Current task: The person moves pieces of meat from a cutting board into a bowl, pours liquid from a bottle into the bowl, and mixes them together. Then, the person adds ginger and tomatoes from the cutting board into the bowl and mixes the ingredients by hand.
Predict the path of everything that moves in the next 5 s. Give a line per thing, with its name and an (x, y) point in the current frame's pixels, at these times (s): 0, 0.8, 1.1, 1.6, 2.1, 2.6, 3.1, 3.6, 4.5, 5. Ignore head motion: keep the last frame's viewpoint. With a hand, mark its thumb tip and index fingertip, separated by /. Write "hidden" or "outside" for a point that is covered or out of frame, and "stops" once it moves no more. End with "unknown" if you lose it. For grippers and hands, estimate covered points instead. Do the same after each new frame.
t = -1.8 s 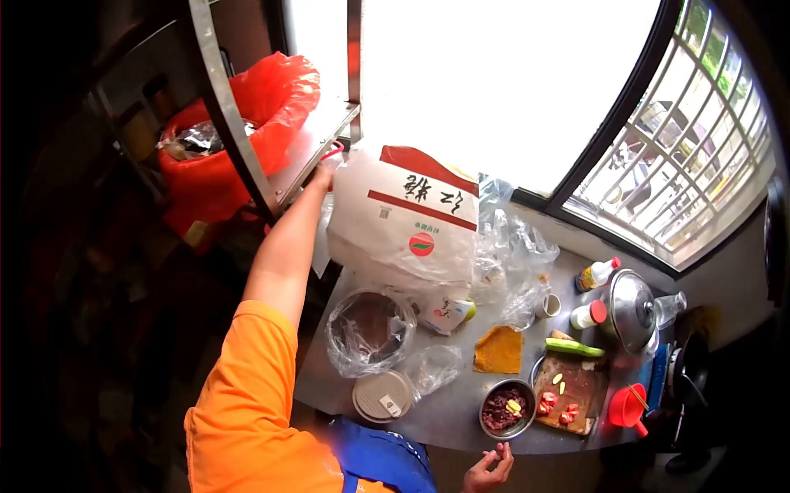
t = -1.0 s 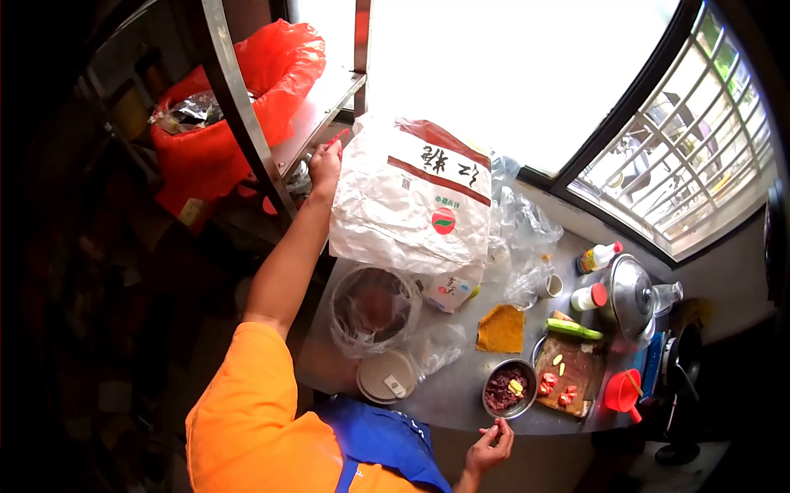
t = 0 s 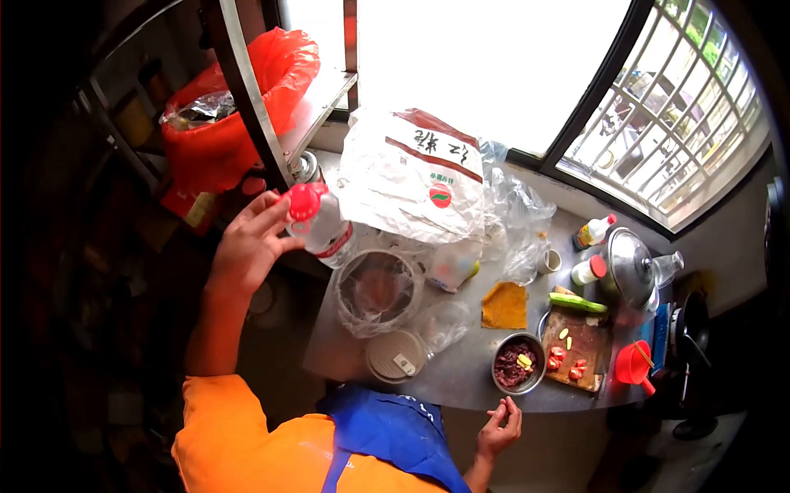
clear plastic bottle with red handle: (323, 228) (469, 429) (487, 424) (485, 406) (475, 401) (473, 404) (469, 404) (477, 398) (519, 429) (521, 424)
red bottle cap: (302, 202) (485, 433) (501, 426) (496, 405) (494, 399) (494, 407) (486, 407) (472, 427) (517, 423) (518, 413)
left hand: (273, 198)/(269, 201) (460, 452)/(454, 451) (483, 437)/(473, 439) (486, 416)/(493, 392) (499, 403)/(487, 386) (474, 425)/(500, 412) (474, 407)/(489, 395) (480, 439)/(482, 417) (518, 434)/(527, 414) (522, 421)/(526, 404)
right hand: (505, 406)/(509, 397) (431, 429)/(489, 415) (453, 424)/(502, 405) (456, 408)/(497, 391) (451, 407)/(497, 387) (446, 409)/(495, 389) (446, 409)/(494, 390) (453, 405)/(496, 386) (502, 437)/(525, 419) (505, 432)/(525, 416)

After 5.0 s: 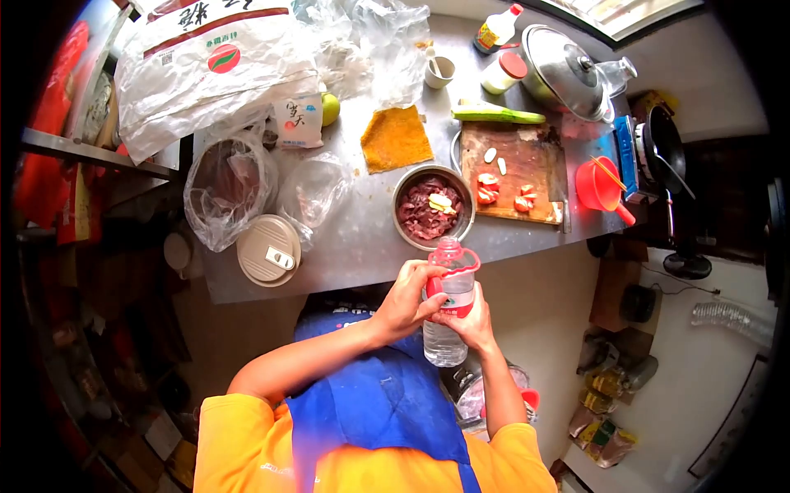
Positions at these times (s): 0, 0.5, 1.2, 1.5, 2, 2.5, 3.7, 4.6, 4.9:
clear plastic bottle with red handle: (449, 299) (449, 295) (454, 283) (456, 282) (448, 292) (449, 292) (444, 292) (328, 323) (269, 331)
red bottle cap: (434, 287) (433, 276) (436, 276) (435, 290) (429, 279) (429, 276) (406, 267) (279, 326) (213, 326)
left hand: (444, 297)/(443, 270) (442, 288)/(441, 263) (450, 295)/(450, 262) (451, 313)/(451, 278) (442, 295)/(443, 268) (440, 288)/(441, 264) (416, 278)/(411, 253) (281, 352)/(268, 308) (194, 354)/(176, 344)
right hand: (431, 313)/(459, 282) (433, 309)/(458, 277) (435, 305)/(463, 267) (435, 313)/(475, 256) (432, 310)/(460, 277) (432, 311)/(459, 278) (428, 315)/(462, 265) (326, 356)/(325, 292) (270, 366)/(253, 299)

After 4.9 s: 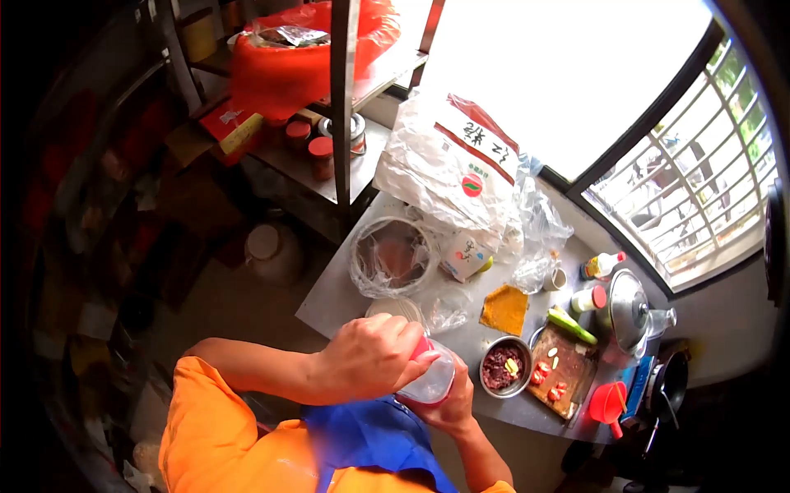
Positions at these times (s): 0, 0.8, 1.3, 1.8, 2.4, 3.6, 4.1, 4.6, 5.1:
clear plastic bottle with red handle: (431, 376) (369, 344) (365, 364) (374, 203) (387, 150) hidden hidden hidden hidden
red bottle cap: (420, 350) (345, 301) (379, 230) (397, 192) (397, 144) (400, 86) stops
left hand: (431, 358)/(407, 343) (343, 317)/(350, 277) (305, 319)/(351, 299) (362, 250)/(334, 157) (398, 162)/(372, 127) (397, 125)/(390, 125) (376, 116)/(384, 127) (342, 256)/(355, 256) (492, 382)/(483, 377)
right hand: (397, 398)/(443, 351) (343, 372)/(360, 305) (375, 369)/(331, 302) (345, 241)/(391, 195) (384, 176)/(402, 150) (465, 333)/(470, 324) (516, 384)/(524, 381) (501, 365)/(507, 353) (505, 365)/(514, 354)

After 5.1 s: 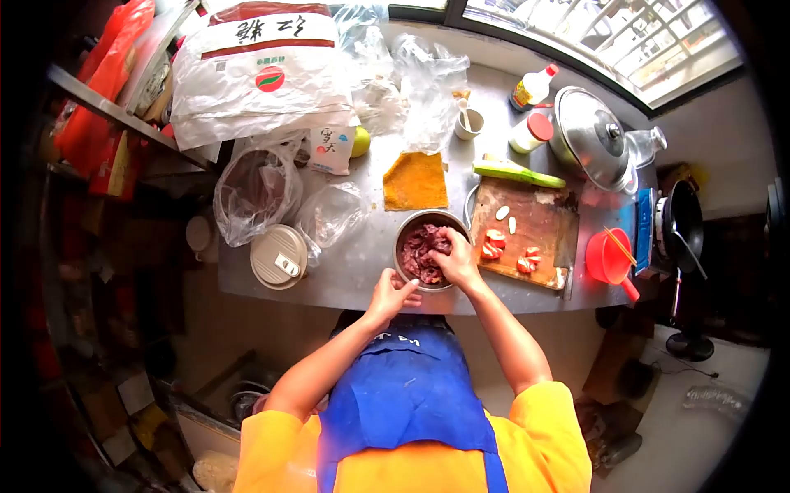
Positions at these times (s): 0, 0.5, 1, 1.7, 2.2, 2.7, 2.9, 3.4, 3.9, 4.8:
left hand: (417, 280)/(408, 276) (404, 271)/(399, 266) (399, 266)/(392, 260) stops
right hand: (432, 252)/(440, 234) (425, 257)/(416, 239) (425, 271)/(407, 241) (430, 271)/(419, 243) (428, 251)/(421, 239) (422, 248)/(418, 237) (429, 247)/(425, 237) (435, 241)/(432, 235) (422, 257)/(413, 234) (432, 244)/(428, 235)

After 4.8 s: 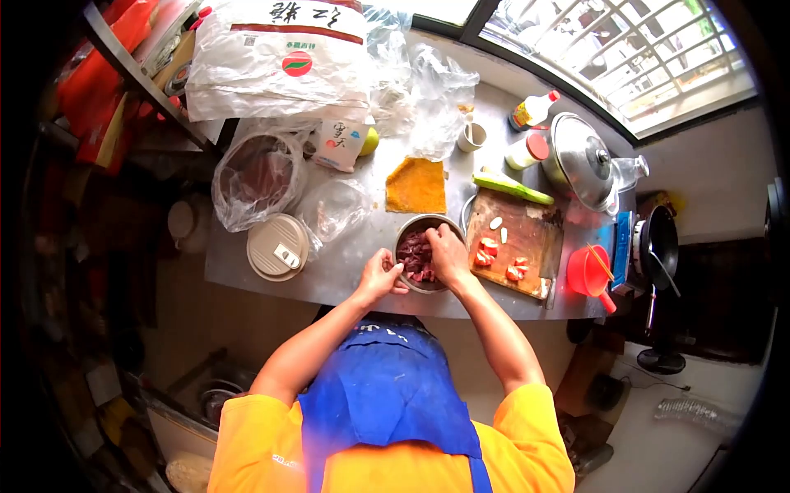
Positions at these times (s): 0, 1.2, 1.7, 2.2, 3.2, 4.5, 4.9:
right hand: (433, 247)/(430, 238) (431, 237)/(431, 235) (431, 246)/(420, 234) (419, 260)/(416, 238) (434, 237)/(431, 230) (434, 235)/(430, 229) (421, 251)/(424, 228)

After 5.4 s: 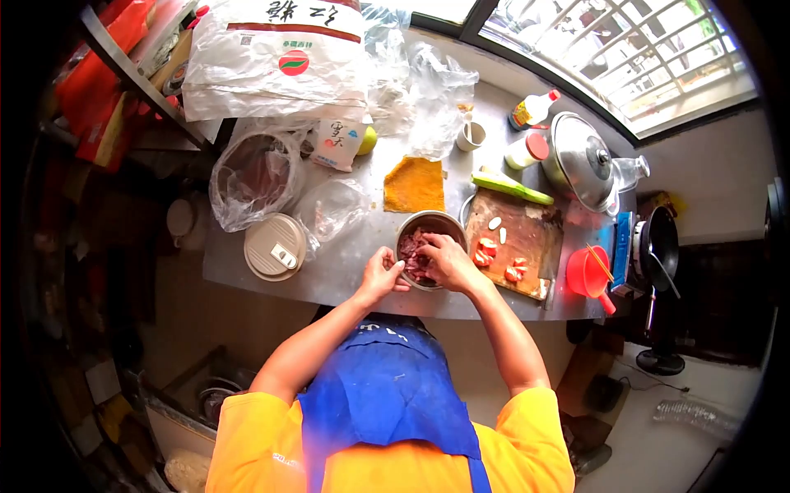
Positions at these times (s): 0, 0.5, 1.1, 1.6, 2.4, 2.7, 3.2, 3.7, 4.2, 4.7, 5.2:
left hand: (403, 261)/(397, 259) (404, 262)/(399, 261) (405, 262)/(400, 261) (406, 262)/(401, 260) (405, 261)/(398, 259) (404, 261)/(396, 260) (400, 269)/(390, 265) (358, 165)/(341, 148) (397, 156)/(402, 149) (372, 119)/(369, 117) (397, 156)/(389, 152)
right hand: (433, 267)/(419, 248) (425, 252)/(419, 241) (432, 243)/(428, 233) (429, 255)/(424, 234) (431, 267)/(425, 258) (433, 256)/(427, 244) (422, 259)/(418, 249) (431, 269)/(432, 255) (425, 266)/(428, 254) (424, 255)/(427, 244) (423, 247)/(425, 237)

